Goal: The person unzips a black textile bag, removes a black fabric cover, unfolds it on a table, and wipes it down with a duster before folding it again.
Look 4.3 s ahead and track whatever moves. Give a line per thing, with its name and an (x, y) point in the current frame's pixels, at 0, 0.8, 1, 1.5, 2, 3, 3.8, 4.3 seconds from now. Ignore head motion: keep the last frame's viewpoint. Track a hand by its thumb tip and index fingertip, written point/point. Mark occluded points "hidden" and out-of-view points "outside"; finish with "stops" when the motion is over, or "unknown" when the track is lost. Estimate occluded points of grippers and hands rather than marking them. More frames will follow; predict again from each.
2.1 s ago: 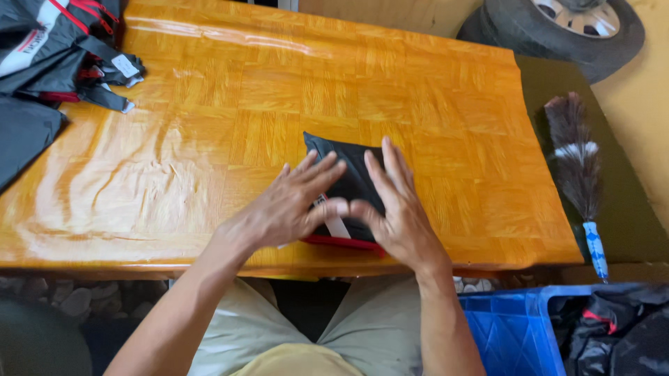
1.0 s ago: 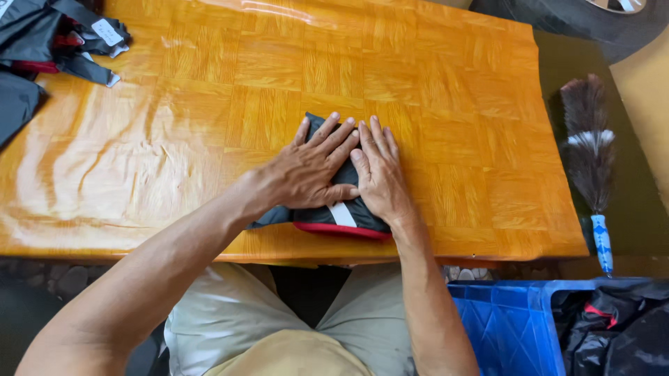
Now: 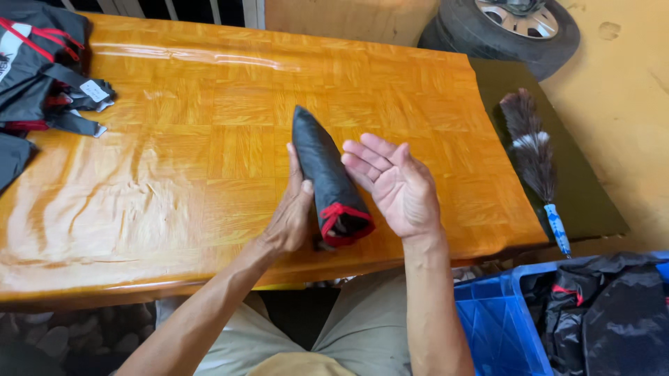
black zip pouch with red zipper: (328, 178) (324, 192) (322, 194) (327, 190) (332, 190) (331, 188) (326, 190) (328, 192)
left hand: (309, 187)/(290, 149) (338, 204)/(335, 163) (337, 205)/(334, 164) (319, 202)/(294, 166) (308, 240)/(290, 221) (305, 238)/(297, 240) (298, 241)/(287, 242) (303, 243)/(280, 234)
right hand: (393, 155)/(367, 140) (330, 179)/(336, 151) (328, 181)/(336, 153) (360, 233)/(375, 220) (296, 262)/(314, 258) (307, 254)/(303, 253) (320, 250)/(322, 252) (332, 247)/(335, 251)

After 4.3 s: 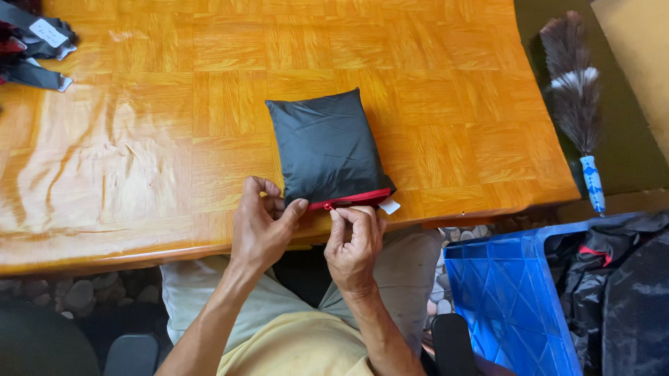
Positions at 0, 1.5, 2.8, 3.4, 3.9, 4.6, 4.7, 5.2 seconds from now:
black zip pouch with red zipper: (328, 150) (326, 154) (333, 157) (327, 158) (329, 162) (337, 161) stops
left hand: (302, 208)/(278, 198) (338, 162)/(332, 117) (337, 153)/(333, 121) (338, 158)/(341, 126) (338, 183)/(340, 126) (366, 152)/(359, 113) (362, 159)/(350, 119) (349, 159)/(340, 114)
right hand: (334, 214)/(337, 218) (328, 116)/(346, 102) (341, 135)/(352, 112) (344, 139)/(347, 122) (341, 140)/(349, 123) (378, 122)/(377, 104) (370, 125)/(365, 112) (344, 135)/(346, 109)

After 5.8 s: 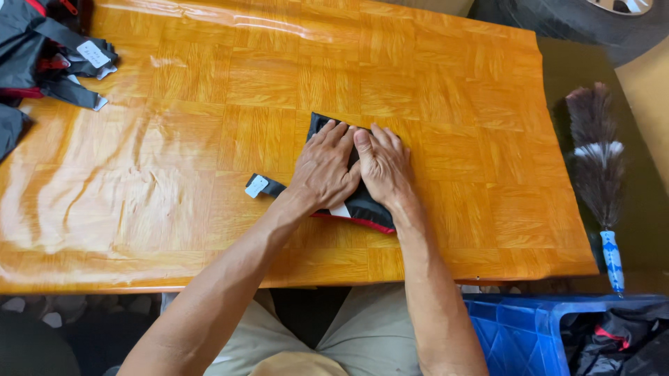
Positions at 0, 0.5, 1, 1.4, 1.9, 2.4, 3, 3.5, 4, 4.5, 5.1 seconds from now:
black zip pouch with red zipper: (351, 175) (350, 175) (351, 175) (346, 177) (340, 180) (353, 184) (353, 180) (357, 186) (255, 185) outside outside
left hand: (369, 165)/(356, 132) (360, 163)/(360, 133) (360, 164)/(357, 132) (366, 172)/(366, 140) (363, 188)/(370, 152) (353, 196)/(350, 158) (351, 178)/(308, 147) (361, 183)/(324, 156) (242, 177)/(241, 172) outside outside
right hand: (361, 140)/(359, 132) (356, 148)/(365, 131) (358, 148)/(370, 127) (374, 166)/(389, 142) (368, 167)/(374, 138) (372, 174)/(402, 149) (376, 186)/(393, 180) (379, 177)/(384, 171) (289, 171)/(287, 164) outside outside

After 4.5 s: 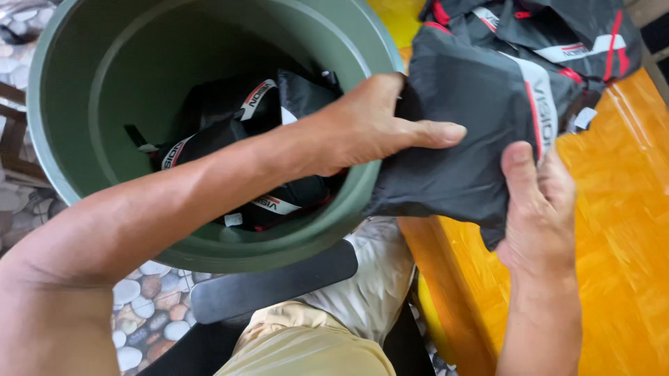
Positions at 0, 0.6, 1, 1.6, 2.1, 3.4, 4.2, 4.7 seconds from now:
black zip pouch with red zipper: (468, 131) (222, 39) (234, 71) (264, 79) hidden hidden hidden hidden
left hand: (464, 140)/(461, 122) (222, 40)/(188, 41) (241, 72)/(210, 74) (306, 94)/(269, 82) outside/(570, 366) outside outside outside
right hand: (521, 151)/(509, 121) (245, 74)/(276, 37) (252, 138)/(253, 97) (437, 218)/(453, 179) outside outside outside outside

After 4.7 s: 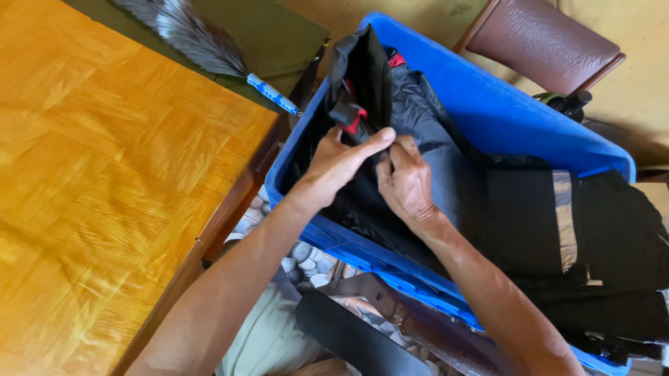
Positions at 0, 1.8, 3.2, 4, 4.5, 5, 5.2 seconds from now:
black fabric cover with red stripe: (364, 131) outside outside outside outside outside outside
feather duster with blue handle: (201, 42) (140, 71) outside outside (69, 185) outside outside
left hand: (387, 138)/(348, 139) outside outside unknown
right hand: (388, 163)/(388, 167) (206, 125)/(226, 103) (154, 242)/(128, 214) outside (188, 244)/(171, 208) outside (225, 357)/(174, 344)

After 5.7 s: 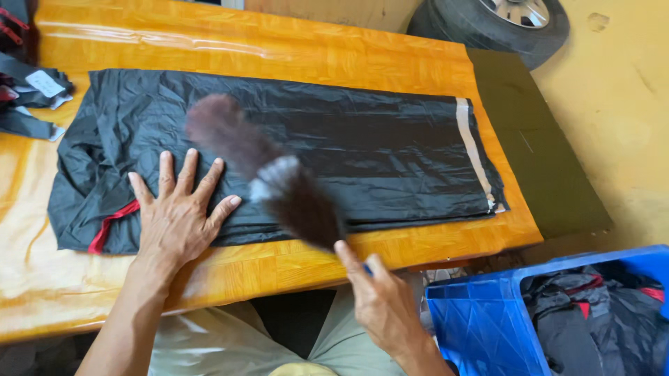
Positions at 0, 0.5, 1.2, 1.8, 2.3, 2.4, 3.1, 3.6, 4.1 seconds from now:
feather duster with blue handle: (287, 190) (515, 168) (530, 166) stops
left hand: (237, 206)/(221, 167) (239, 203)/(224, 164) (225, 202)/(192, 151) (137, 179)/(70, 150) (116, 206)/(60, 188) (131, 226)/(112, 204) (153, 224)/(147, 207) (157, 228)/(147, 210) (275, 215)/(280, 196)
right hand: (361, 279)/(349, 243) (518, 232)/(517, 211) (373, 218)/(368, 195) (363, 179)/(349, 173) (380, 117)/(371, 112) (375, 134)/(365, 129) (359, 206)/(338, 181) (370, 166)/(358, 160) (385, 78)/(368, 59)

